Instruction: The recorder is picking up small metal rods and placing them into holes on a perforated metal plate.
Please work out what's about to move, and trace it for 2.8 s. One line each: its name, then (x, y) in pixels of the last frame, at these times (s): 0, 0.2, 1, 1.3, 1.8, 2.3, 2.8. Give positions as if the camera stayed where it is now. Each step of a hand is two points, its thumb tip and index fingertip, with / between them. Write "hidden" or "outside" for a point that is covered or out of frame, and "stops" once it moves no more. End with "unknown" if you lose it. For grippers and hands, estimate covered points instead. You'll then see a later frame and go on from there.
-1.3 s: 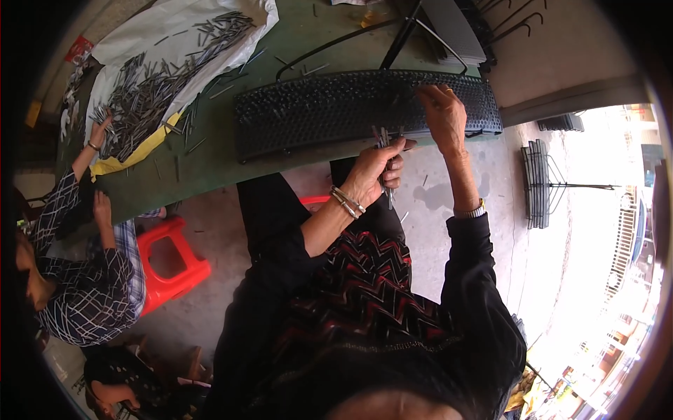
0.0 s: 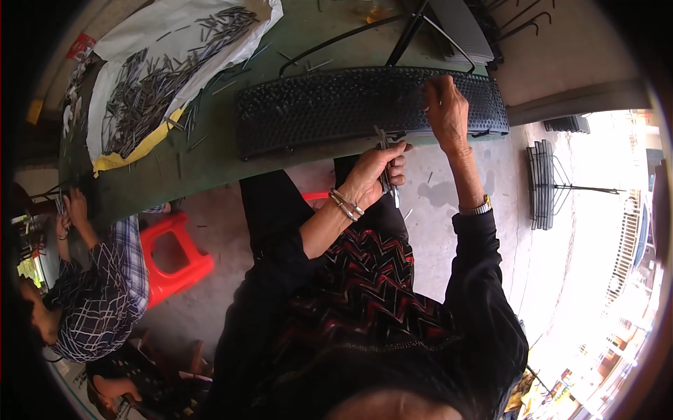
bundle of small metal rods: (387, 165) (386, 165) (379, 134) (394, 116) (401, 143) (397, 156) (387, 146)
small metal rod: hidden hidden hidden hidden hidden (410, 143) (413, 129)
left hand: (405, 140)/(408, 151) (403, 139)/(410, 150) (383, 99)/(394, 111) (415, 108)/(420, 117) (416, 135)/(415, 151) (415, 150)/(415, 157) (406, 142)/(409, 151)
right hand: (429, 86)/(433, 85) (424, 87)/(425, 84) (448, 106)/(429, 98) (446, 124)/(414, 105) (426, 117)/(411, 117) (420, 131)/(419, 135) (429, 117)/(424, 121)

